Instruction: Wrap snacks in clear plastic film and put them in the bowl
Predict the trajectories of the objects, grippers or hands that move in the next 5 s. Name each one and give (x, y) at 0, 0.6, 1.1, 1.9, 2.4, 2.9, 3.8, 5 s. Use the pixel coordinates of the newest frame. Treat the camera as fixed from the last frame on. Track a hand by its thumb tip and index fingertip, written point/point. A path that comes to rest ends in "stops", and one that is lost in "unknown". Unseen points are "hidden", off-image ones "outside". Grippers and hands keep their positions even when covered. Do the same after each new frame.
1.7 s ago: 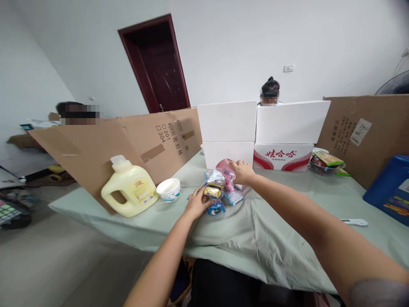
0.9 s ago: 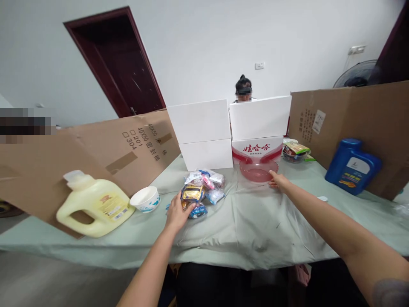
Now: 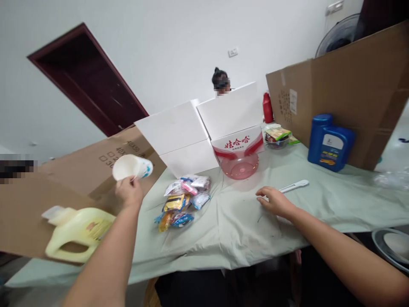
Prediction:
white paper cup with teal pattern: (191, 192) (271, 158) (263, 159) stops
white utility knife: (293, 187) (289, 187) (288, 191) (270, 187) (255, 194) (275, 191) (283, 189) (283, 189)
red and white snack packet: hidden hidden hidden (159, 178) (239, 209) (237, 209) (235, 209) (236, 166)
clear plastic film sheet: hidden hidden hidden (166, 182) (249, 205) (249, 203) (237, 207) (243, 220)
right hand: (259, 198)/(255, 197) (286, 185)/(284, 181) (290, 189)/(286, 190) (271, 189)/(268, 186) (260, 196)/(253, 192) (276, 190)/(275, 190) (252, 219)/(248, 223) (236, 179)/(234, 177)

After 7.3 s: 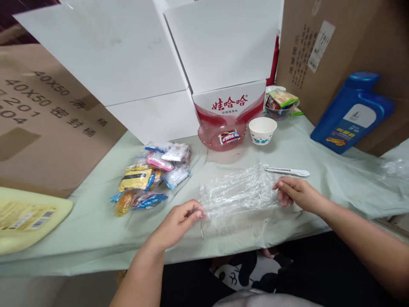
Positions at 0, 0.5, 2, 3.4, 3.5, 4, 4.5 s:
clear plastic film sheet: (238, 195) (239, 194) (242, 189) (232, 189) (234, 190) (236, 191) (236, 194)
left hand: (201, 211)/(203, 217) (203, 209)/(201, 183) (218, 204)/(221, 199) (196, 200)/(198, 201) (197, 199)/(198, 199) (202, 192)/(198, 187) (231, 215)/(226, 190)
right hand: (274, 183)/(273, 191) (273, 181)/(269, 175) (270, 173)/(273, 167) (268, 198)/(263, 198) (271, 192)/(267, 193) (273, 182)/(273, 175) (258, 222)/(247, 190)

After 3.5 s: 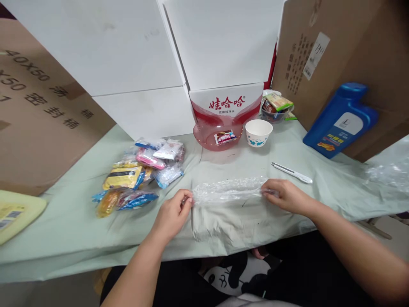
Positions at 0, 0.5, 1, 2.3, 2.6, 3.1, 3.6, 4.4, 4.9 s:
clear plastic film sheet: (228, 191) (231, 192) (230, 195) (224, 211) (221, 215) (228, 210) (236, 223) (229, 206) (224, 208)
left hand: (190, 199)/(191, 199) (195, 193)/(191, 187) (224, 216)/(221, 190) (215, 208)/(208, 196) (207, 207)/(199, 189) (228, 221)/(229, 199) (242, 257)/(242, 211) (225, 223)/(232, 214) (223, 220)/(228, 218)
right hand: (265, 193)/(261, 194) (267, 184)/(267, 177) (251, 223)/(241, 191) (244, 225)/(232, 197) (241, 223)/(231, 205) (242, 229)/(233, 211) (242, 244)/(238, 237) (226, 197)/(231, 196) (230, 211)/(223, 205)

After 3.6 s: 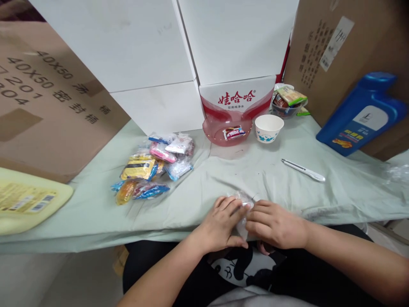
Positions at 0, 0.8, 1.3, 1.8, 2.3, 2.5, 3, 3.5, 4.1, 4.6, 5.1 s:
white utility knife: (304, 170) (304, 170) (304, 170) (304, 170) (304, 170) (304, 170) (293, 164) (252, 181) (286, 170) stops
light blue snack packet: (179, 169) (179, 169) (179, 169) (179, 169) (179, 169) (179, 169) (185, 167) (239, 185) (238, 188) (239, 187) (239, 180)
clear plastic film sheet: (244, 217) (237, 200) (232, 202) (254, 163) hidden hidden hidden hidden hidden hidden hidden
clear plastic film sheet: hidden hidden hidden hidden hidden hidden (186, 168) (238, 182) (234, 188) (224, 185) (239, 181)
left hand: (249, 250)/(251, 206) (233, 216)/(240, 208) (232, 213)/(236, 212) (227, 216)/(226, 219) (230, 214)/(229, 212) (203, 184)/(205, 178) (181, 174)/(189, 166) (236, 196)/(244, 187) (227, 186)/(227, 186) (206, 182)/(203, 172) (215, 185)/(220, 187)
right hand: (251, 237)/(247, 230) (235, 192)/(239, 191) (239, 205)/(231, 199) (258, 164)/(249, 165) (259, 137)/(259, 137) (259, 128)/(259, 129) (289, 166)/(288, 161) (251, 184)/(243, 180) (242, 203)/(235, 175) (250, 188)/(245, 190) (284, 174)/(278, 183)

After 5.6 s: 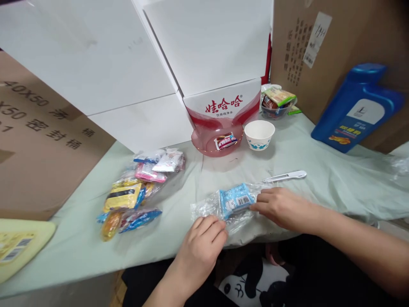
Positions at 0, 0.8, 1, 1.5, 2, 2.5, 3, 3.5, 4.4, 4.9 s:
white utility knife: (285, 177) (285, 177) (285, 177) (285, 177) (285, 177) (285, 177) (299, 173) (302, 172) stops
light blue snack packet: (236, 199) (231, 205) (234, 204) (239, 203) (213, 131) (210, 144) stops
clear plastic film sheet: (230, 209) (232, 214) (236, 217) (234, 214) (231, 205) (234, 205) (238, 199) (234, 201) (232, 184) (234, 185)
left hand: (221, 234)/(227, 239) (221, 217)/(223, 204) (230, 221)/(221, 193) (229, 231)/(223, 195) (232, 242)/(231, 204) (233, 240)/(233, 206) (230, 234)/(228, 203) (223, 253)/(223, 230) (200, 179)/(199, 172) (230, 206)/(228, 181)
right hand: (262, 212)/(254, 213) (247, 216)/(239, 203) (247, 207)/(244, 175) (251, 198)/(241, 189) (221, 129)/(220, 124) (239, 192)/(233, 177) (278, 166)/(276, 165) (277, 218)/(274, 223) (263, 168)/(260, 163) (246, 201)/(239, 175)

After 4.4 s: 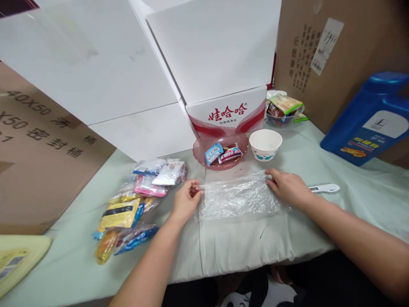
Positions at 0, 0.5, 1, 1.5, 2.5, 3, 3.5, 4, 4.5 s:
clear plastic film sheet: (236, 198) (238, 200) (234, 199) (235, 202) (236, 212) (261, 230) (260, 225) (256, 227) (256, 221)
left hand: (203, 191)/(201, 184) (234, 223)/(232, 194) (195, 222)/(202, 226) (199, 201)/(198, 197) (237, 239)/(241, 215) (249, 276)/(271, 263) (251, 281)/(269, 259) (241, 253)/(249, 234) (250, 260)/(254, 250)
right hand: (269, 180)/(266, 175) (252, 218)/(244, 188) (275, 209)/(274, 214) (273, 192)/(271, 188) (280, 226)/(273, 232) (249, 205)/(253, 203) (252, 200)/(250, 191) (246, 202)/(244, 199) (257, 194)/(255, 190)

